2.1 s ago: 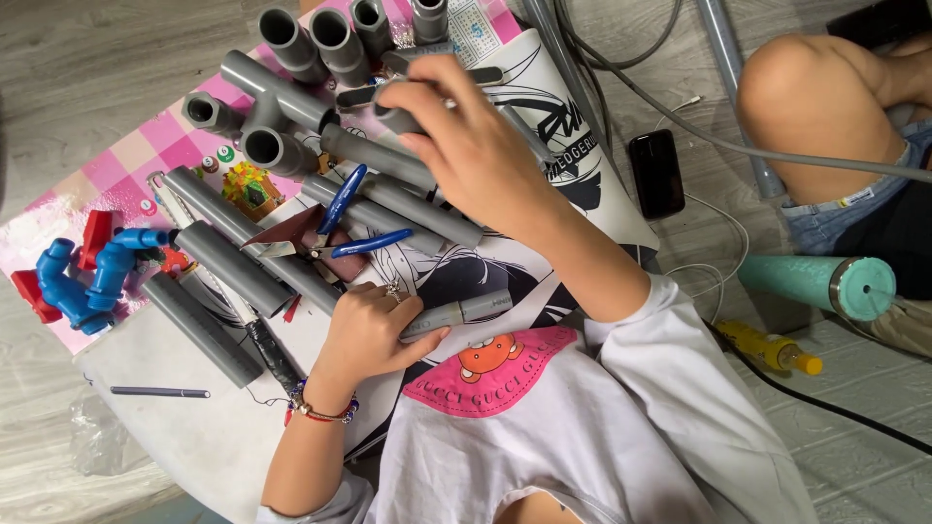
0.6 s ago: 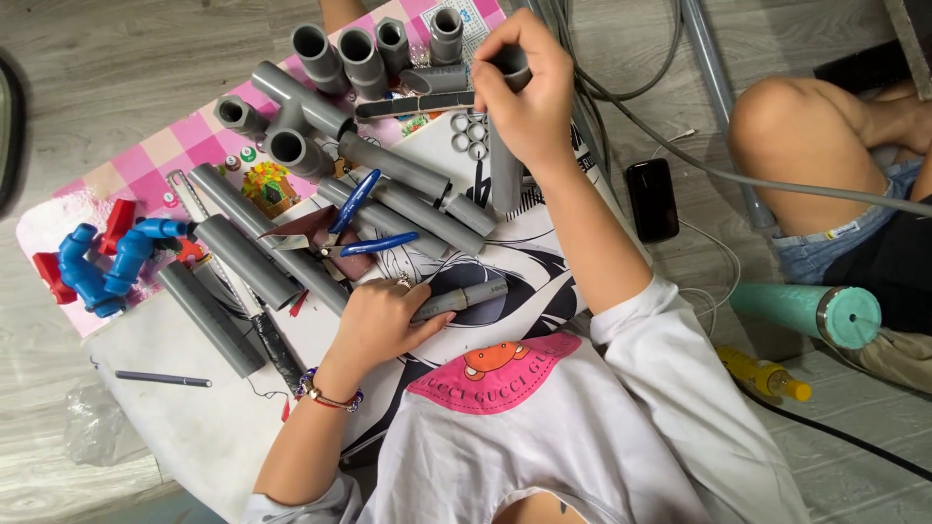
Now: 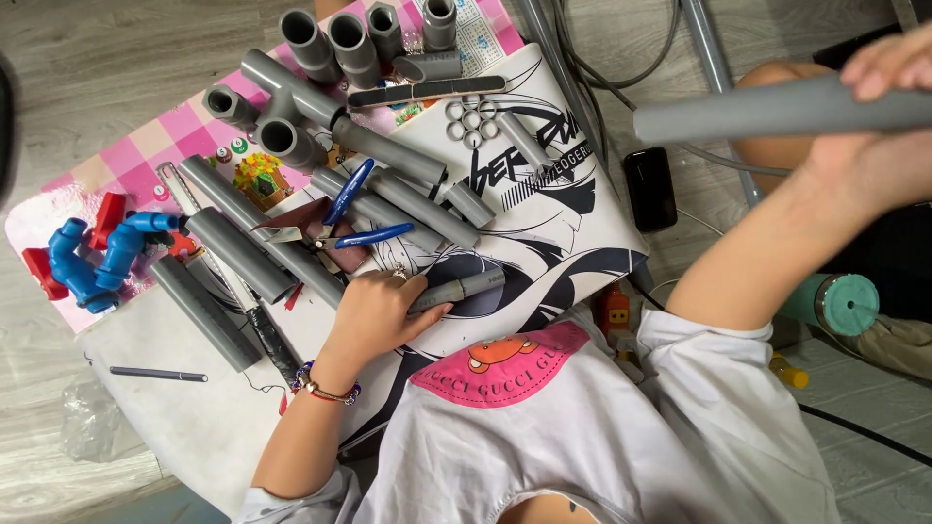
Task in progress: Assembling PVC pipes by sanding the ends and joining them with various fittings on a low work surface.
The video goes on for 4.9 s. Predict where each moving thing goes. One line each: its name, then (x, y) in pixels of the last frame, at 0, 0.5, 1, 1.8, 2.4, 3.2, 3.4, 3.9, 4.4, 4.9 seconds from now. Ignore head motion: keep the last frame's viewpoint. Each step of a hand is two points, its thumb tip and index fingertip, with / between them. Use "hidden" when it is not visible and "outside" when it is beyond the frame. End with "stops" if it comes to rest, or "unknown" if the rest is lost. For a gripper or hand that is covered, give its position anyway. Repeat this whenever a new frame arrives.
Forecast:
wide gray PVC pipe: (786, 109) (581, 106) (596, 83) (598, 119) (471, 144) (429, 156) stops
short jointed gray pipe with pointed tip: (453, 291) (455, 289) (458, 287) (460, 286) (467, 291) (643, 226) (702, 243) (824, 167) (807, 173) (783, 191)
small gray pipe offcut: (521, 138) (478, 158) (517, 161) (547, 146) stops
left hand: (445, 303)/(414, 295) (445, 303)/(415, 293) (446, 300)/(416, 290) (449, 300)/(418, 288) (455, 311)/(428, 296) (432, 291)/(426, 261) (430, 286)/(425, 261) (437, 284)/(432, 260) (438, 282)/(433, 261) (438, 284)/(433, 269)
right hand: outside/(920, 80) (642, 11)/(624, 56) (636, 7)/(621, 43) (619, 100)/(622, 100) (372, 103)/(369, 63) (656, 247)/(647, 211) (711, 259)/(704, 237) (812, 180)/(830, 174) (797, 179)/(813, 181) (778, 202)/(792, 200)

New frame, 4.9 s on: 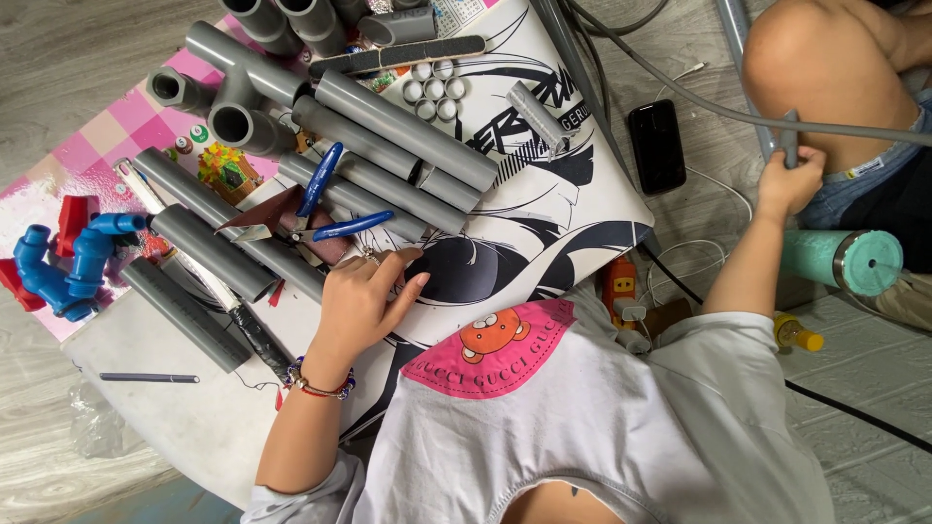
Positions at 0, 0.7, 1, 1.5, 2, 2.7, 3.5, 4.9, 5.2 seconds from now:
short jointed gray pipe with pointed tip: (789, 143) (829, 120) (838, 133) (513, 259) (356, 261) (226, 273) (231, 260) (272, 267) (297, 233)
black sanding file: (398, 55) (398, 55) (398, 55) (398, 55) (398, 55) (292, 147) (322, 261) (409, 156) (351, 260)
left hand: (423, 272)/(416, 255) (422, 276)/(413, 264) (416, 277)/(406, 266) (384, 299)/(403, 252) (332, 278)/(355, 223) (246, 296)/(222, 232) (291, 284)/(236, 228) (298, 287)/(262, 230) (329, 262)/(289, 215)
right hand: (783, 155)/(798, 152) (831, 117)/(832, 130) (851, 129)/(847, 149) (536, 269)/(509, 243) (383, 55)/(381, 24) (377, 187)/(374, 180) (352, 251)/(318, 231) (374, 122)/(363, 129) (341, 205)/(343, 211)

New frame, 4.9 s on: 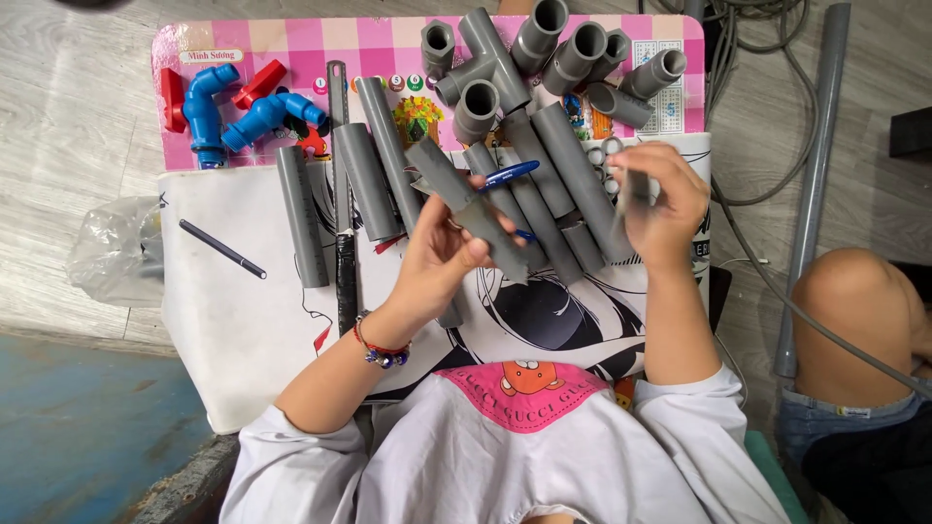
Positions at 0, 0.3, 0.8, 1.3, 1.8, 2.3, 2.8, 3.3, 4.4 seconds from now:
short jointed gray pipe with pointed tip: (467, 210) (489, 197) (496, 202) (455, 195) (483, 192) (473, 215) (475, 193) (496, 207) (493, 195)
black sanding file: (635, 201) (541, 245) (554, 244) (524, 251) (551, 231) (502, 274) (504, 268) (508, 285) (621, 204)
left hand: (483, 238)/(475, 178) (502, 234)/(489, 180) (511, 237)/(496, 181) (476, 229)/(461, 181) (498, 228)/(486, 177) (475, 244)/(467, 198) (481, 228)/(453, 152) (496, 252)/(480, 176) (483, 244)/(478, 160)
right hand: (611, 160)/(610, 160) (561, 201)/(551, 205) (575, 207)/(562, 213) (557, 210)/(549, 208) (603, 189)/(597, 189) (534, 224)/(526, 227) (534, 232)/(513, 228) (510, 261)/(530, 244) (654, 182)/(628, 172)

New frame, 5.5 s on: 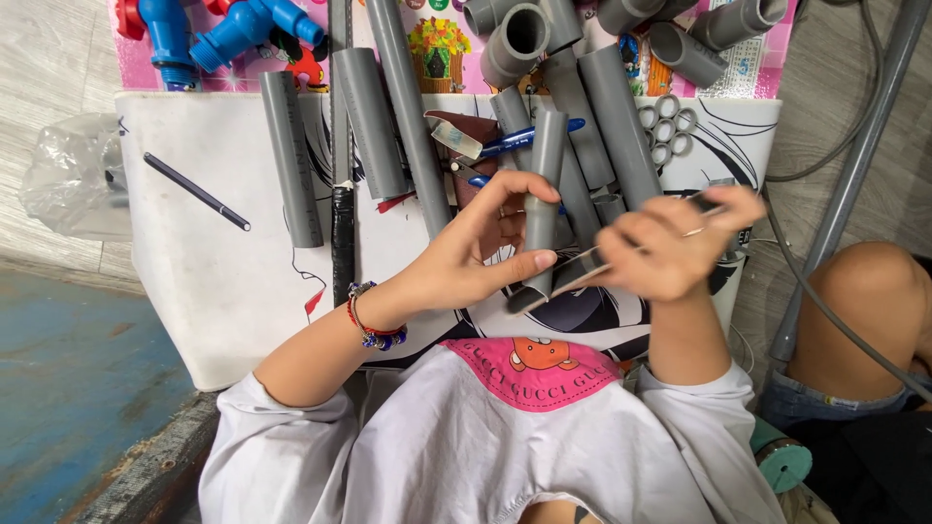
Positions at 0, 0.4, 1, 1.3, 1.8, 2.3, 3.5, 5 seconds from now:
short jointed gray pipe with pointed tip: (542, 201) (549, 203) (548, 204) (544, 213) (543, 218) (541, 221) (537, 220) (520, 178)
black sanding file: (612, 255) (591, 257) (620, 245) (616, 251) (565, 273) (561, 277) (602, 266) (601, 210)
left hand: (547, 256)/(555, 191) (554, 257)/(561, 195) (555, 260)/(563, 199) (556, 263)/(560, 203) (553, 260)/(561, 212) (549, 255)/(558, 208) (547, 256)/(553, 207) (529, 244)/(511, 151)
right hand: (566, 268)/(606, 240) (555, 271)/(586, 246) (560, 259)/(601, 234) (560, 273)/(600, 236) (532, 272)/(557, 261) (530, 260)/(558, 265) (560, 280)/(582, 246) (555, 266)/(556, 253)

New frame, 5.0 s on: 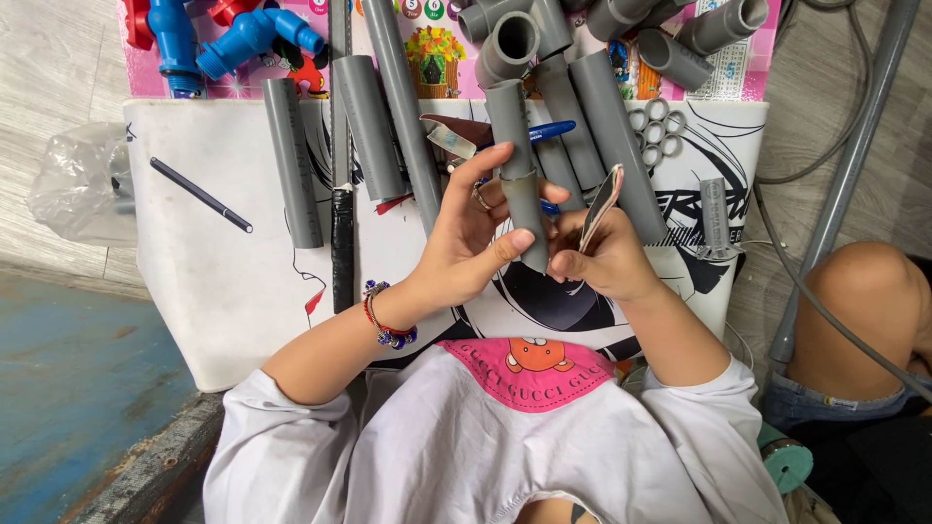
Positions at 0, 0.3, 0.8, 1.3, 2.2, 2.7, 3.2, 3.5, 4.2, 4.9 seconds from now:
short jointed gray pipe with pointed tip: (520, 178) (517, 173) (482, 195) (495, 225) (502, 228) (501, 227) (495, 218) (495, 173) (518, 184) (513, 180)
black sanding file: (600, 211) (601, 202) (559, 288) (593, 260) (576, 281) (591, 261) (590, 255) (600, 255) (592, 243) (682, 192)
left hand: (529, 243)/(512, 151) (531, 234)/(461, 117) (516, 226)/(486, 177) (531, 256)/(507, 213) (542, 262)/(512, 217) (536, 258)/(509, 215) (527, 245)/(503, 199) (515, 214)/(502, 110) (526, 224)/(514, 126) (528, 227)/(516, 118)
right hand: (555, 265)/(556, 253) (554, 252)/(552, 242) (553, 270)/(553, 247) (586, 254)/(604, 220) (586, 262)/(608, 232) (591, 238)/(621, 220) (593, 209)/(611, 210) (604, 238)/(619, 211) (614, 188)/(620, 197) (633, 223)/(660, 186)

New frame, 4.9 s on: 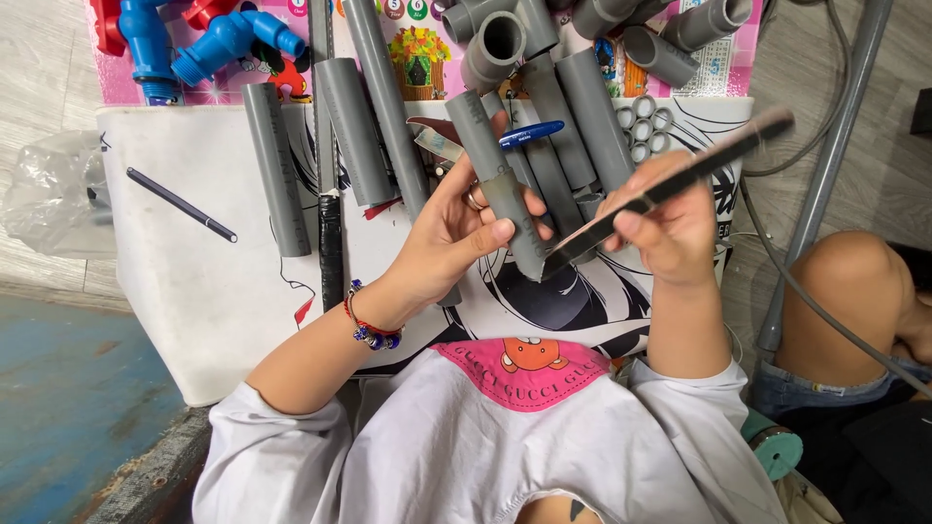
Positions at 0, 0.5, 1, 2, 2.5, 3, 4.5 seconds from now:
short jointed gray pipe with pointed tip: (498, 182) (533, 207) (543, 207) (498, 186) (507, 188) (479, 182) (531, 246)
black sanding file: (666, 189) (624, 285) (612, 285) (689, 244) (590, 305) (581, 299) (596, 157)
left hand: (515, 230)/(499, 120) (530, 251)/(530, 156) (537, 247)/(541, 160) (511, 241)/(506, 138) (513, 243)/(508, 154) (503, 219)/(496, 132) (535, 243)/(533, 165)
right hand: (618, 221)/(643, 184) (587, 294)/(573, 293) (564, 268)/(554, 282) (632, 237)/(637, 225) (529, 273)/(569, 255) (554, 249)/(551, 236) (541, 164)/(539, 146)

